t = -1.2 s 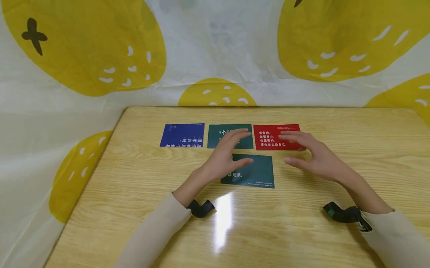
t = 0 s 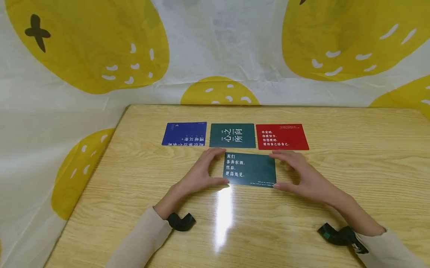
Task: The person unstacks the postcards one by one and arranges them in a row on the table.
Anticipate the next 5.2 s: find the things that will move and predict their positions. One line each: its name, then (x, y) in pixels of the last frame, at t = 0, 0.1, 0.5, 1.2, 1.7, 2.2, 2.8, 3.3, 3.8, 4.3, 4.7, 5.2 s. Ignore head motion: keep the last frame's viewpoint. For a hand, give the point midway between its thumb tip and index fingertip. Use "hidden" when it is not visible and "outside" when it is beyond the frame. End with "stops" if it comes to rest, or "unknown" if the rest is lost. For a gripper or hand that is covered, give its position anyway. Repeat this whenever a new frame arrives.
dark green postcard with four lines of small white text: (250, 170) (250, 169) (250, 169) (250, 170) (251, 170) (250, 169) (252, 169) (257, 164) (275, 155) (290, 147) (306, 142) (325, 137)
left hand: (232, 167) (232, 166) (231, 167) (233, 168) (233, 167) (235, 170) (237, 170) (243, 163) (257, 155) (273, 149) (288, 145) (306, 140)
right hand: (277, 173) (277, 174) (275, 175) (275, 174) (276, 173) (276, 173) (274, 177) (279, 173) (298, 164) (318, 158) (333, 153) (353, 144)

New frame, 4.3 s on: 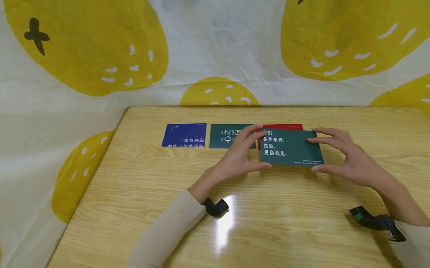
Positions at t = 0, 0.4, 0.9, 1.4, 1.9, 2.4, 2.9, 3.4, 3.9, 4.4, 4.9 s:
dark green postcard with four lines of small white text: (290, 147) (306, 142) (325, 136) (337, 138) stops
left hand: (273, 149) (288, 145) (306, 140) (319, 142) (322, 143) (323, 142) unknown
right hand: (318, 158) (334, 152) (353, 143) (363, 143) (360, 144) (359, 146) (358, 145) (361, 143) stops

